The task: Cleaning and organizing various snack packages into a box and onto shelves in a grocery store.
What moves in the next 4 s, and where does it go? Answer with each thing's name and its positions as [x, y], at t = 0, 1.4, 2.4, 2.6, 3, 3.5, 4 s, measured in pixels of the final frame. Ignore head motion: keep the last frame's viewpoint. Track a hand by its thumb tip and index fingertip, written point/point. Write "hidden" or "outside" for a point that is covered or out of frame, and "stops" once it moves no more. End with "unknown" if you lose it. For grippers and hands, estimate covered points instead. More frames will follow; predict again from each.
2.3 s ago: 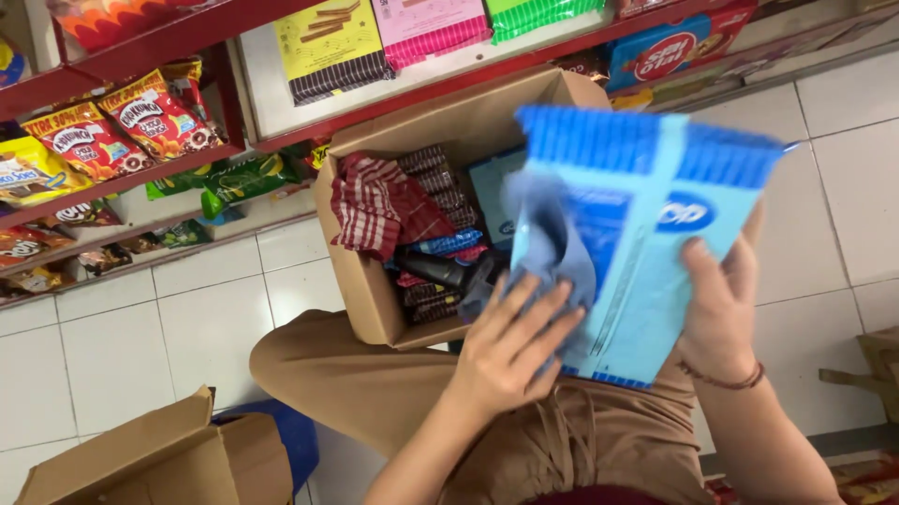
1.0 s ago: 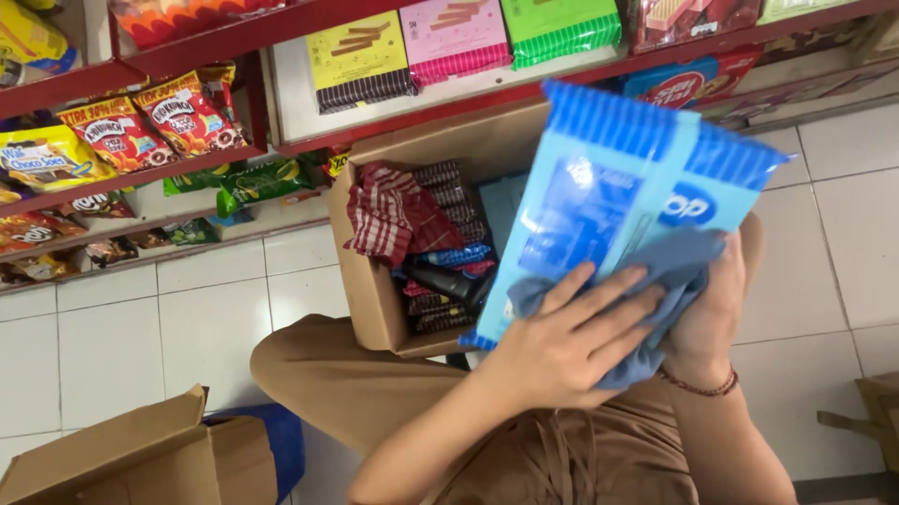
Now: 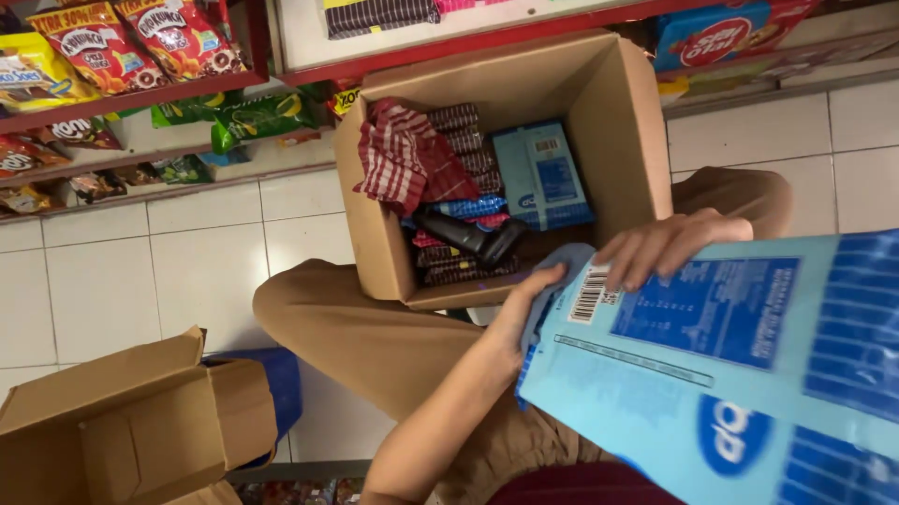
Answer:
light blue TOP vanilla wafer pack: [723, 358] [697, 200] [683, 209] [660, 213] [645, 235] [583, 220] [697, 205]
blue cleaning cloth: [555, 288] [473, 278] [550, 344] [501, 338] [584, 194] [657, 239] [611, 326]
left hand: [558, 269]/[586, 281] [471, 303]/[488, 248] [553, 368]/[556, 345] [530, 353]/[506, 312] [620, 248]/[599, 178] [649, 330]/[676, 252] [586, 361]/[603, 343]
right hand: [712, 311]/[672, 271] [763, 207]/[755, 173] [793, 199]/[750, 162] [742, 216]/[739, 168] [676, 260]/[722, 203] [688, 273]/[692, 215] [861, 221]/[801, 145]

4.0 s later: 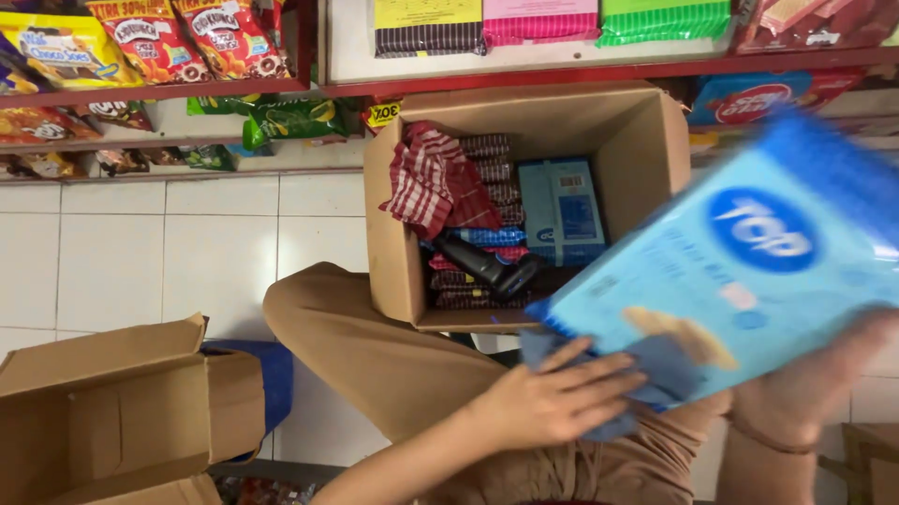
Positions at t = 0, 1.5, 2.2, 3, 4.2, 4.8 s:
light blue TOP vanilla wafer pack: [730, 267] [650, 307] [689, 232] [713, 250] [600, 280] [734, 257]
blue cleaning cloth: [625, 372] [465, 262] stops
red checkered cloth: [435, 182] [606, 225] [666, 258] [622, 338] [528, 180] [592, 294]
left hand: [598, 405]/[618, 390] [612, 284]/[618, 230] [683, 334]/[698, 274] [649, 417]/[663, 428] [539, 203]/[510, 148] [573, 331]/[596, 265]
right hand: outside/[842, 221] [694, 299]/[709, 257] [728, 282]/[741, 233] [764, 269]/[734, 223] [636, 301]/[637, 253] [801, 279]/[815, 224]

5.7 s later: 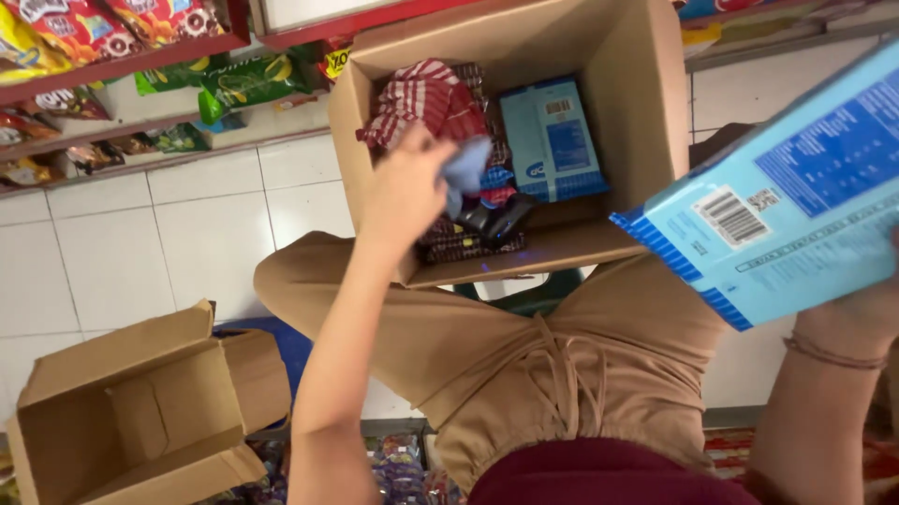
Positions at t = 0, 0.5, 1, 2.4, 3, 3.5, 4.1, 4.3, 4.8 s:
light blue TOP vanilla wafer pack: [787, 203] [792, 183] [830, 156] [777, 170] [622, 211] [523, 225] [624, 207] [604, 194] [453, 77]
blue cleaning cloth: [464, 168] [435, 115] stops
black barcode scanner: [494, 220] [492, 222] [514, 228] [488, 223] [470, 244] stops
left hand: [437, 182]/[453, 154] [454, 245]/[490, 196] [509, 279]/[489, 230] [458, 254]/[462, 209] [618, 360]/[595, 249] [448, 234]/[444, 175] outside outside [419, 154]/[393, 62]
right hand: [893, 230]/[852, 196] [851, 238]/[878, 181] [874, 218]/outside [821, 228]/[875, 187] [657, 292]/[689, 223] [577, 249]/[586, 195] [648, 219]/[661, 195] [627, 205]/[641, 179] [509, 75]/[510, 50]

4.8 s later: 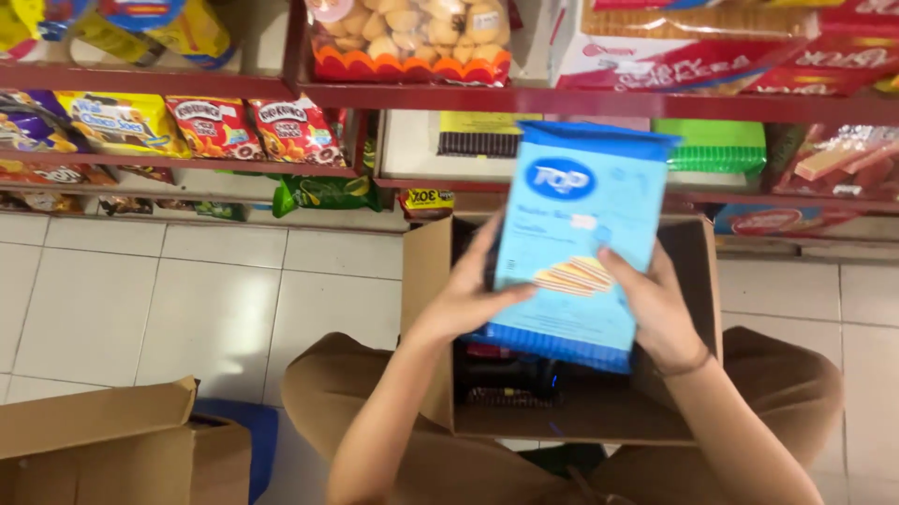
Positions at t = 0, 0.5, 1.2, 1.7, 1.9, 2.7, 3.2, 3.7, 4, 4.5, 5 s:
light blue TOP vanilla wafer pack: [576, 245] [413, 133] [422, 130] [452, 142] [452, 142] [452, 142] [452, 142] [462, 133] [451, 140] [448, 138] [488, 134]
left hand: [532, 298]/[516, 214] [386, 129]/[358, 88] [397, 161]/[395, 134] [431, 361]/[423, 335] [442, 365]/[438, 344] [408, 365]/[407, 348] [419, 313]/[414, 291] [474, 118]/[424, 79] [470, 120]/[431, 86] [443, 104]/[422, 92] [444, 92]/[435, 88]
right hand: [609, 248]/[604, 224] [515, 158]/[512, 116] [525, 165]/[523, 132] [701, 379]/[706, 356] [768, 421]/[774, 398] [736, 388]/[748, 370] [701, 371]/[722, 349] [718, 317]/[742, 295] [653, 216]/[662, 180] [537, 165]/[532, 126] [540, 156]/[542, 123]

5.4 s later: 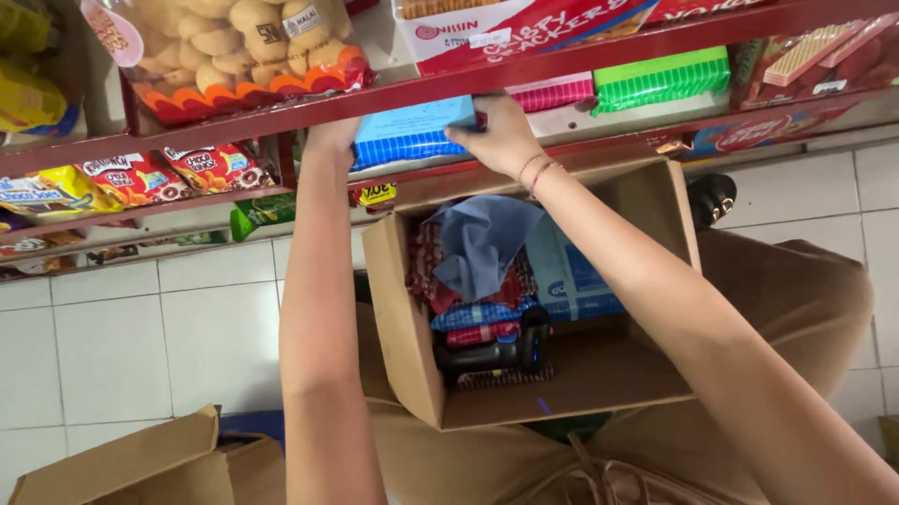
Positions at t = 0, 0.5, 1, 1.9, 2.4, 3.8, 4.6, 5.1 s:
light blue TOP vanilla wafer pack: [412, 130] [394, 147] [400, 143] [344, 154] [350, 151] [360, 151] [356, 149] [346, 154]
left hand: [367, 87]/[358, 81] [362, 119]/[337, 94] [359, 112]/[340, 94] [292, 109]/[286, 102] [302, 113]/[291, 105] [315, 115]/[294, 110] [314, 133]/[276, 114] [329, 161]/[287, 128]
right hand: [445, 132]/[453, 120] [446, 133]/[459, 111] [455, 132]/[459, 112] [464, 156]/[445, 113] [442, 148]/[436, 109] [422, 151]/[417, 110] [422, 175]/[421, 110] [422, 173]/[423, 110]

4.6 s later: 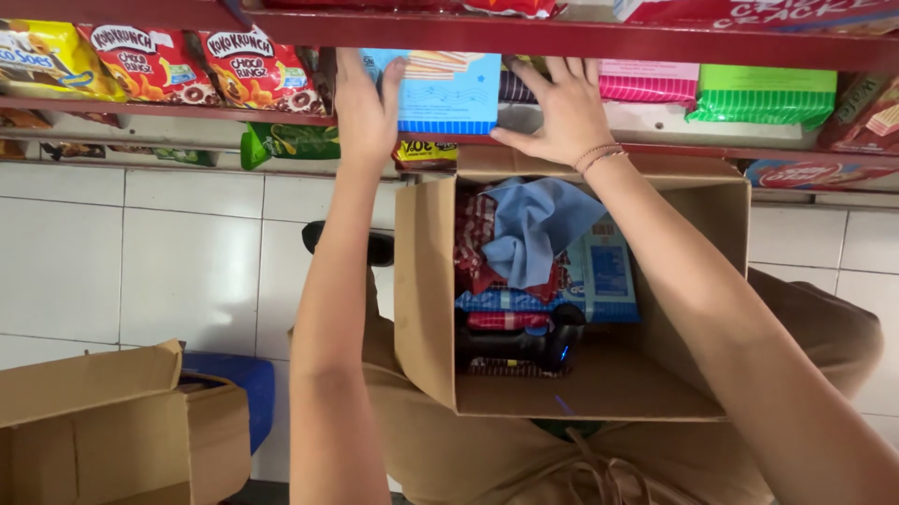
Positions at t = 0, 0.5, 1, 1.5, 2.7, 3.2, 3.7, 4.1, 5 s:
light blue TOP vanilla wafer pack: [442, 88] [433, 91] [433, 90] [434, 91] [477, 93] stops
light blue TOP vanilla wafer pack: [601, 272] [601, 272] [601, 272] [601, 272] [601, 272] [600, 243] [623, 236] [800, 364] [840, 384]
left hand: [398, 58]/[357, 26] [407, 95]/[370, 45] [416, 126]/[367, 43] [413, 121]/[364, 47] [530, 283]/[546, 225] [527, 276]/[547, 223] [540, 273]/[551, 216] [680, 356]/[677, 237] outside
right hand: [495, 135]/[513, 63] [496, 132]/[515, 64] [496, 133]/[518, 63] [499, 132]/[518, 61] [610, 231]/[609, 229] [581, 284]/[568, 270] [633, 251]/[656, 226] [849, 377]/[855, 324] outside/[853, 378]

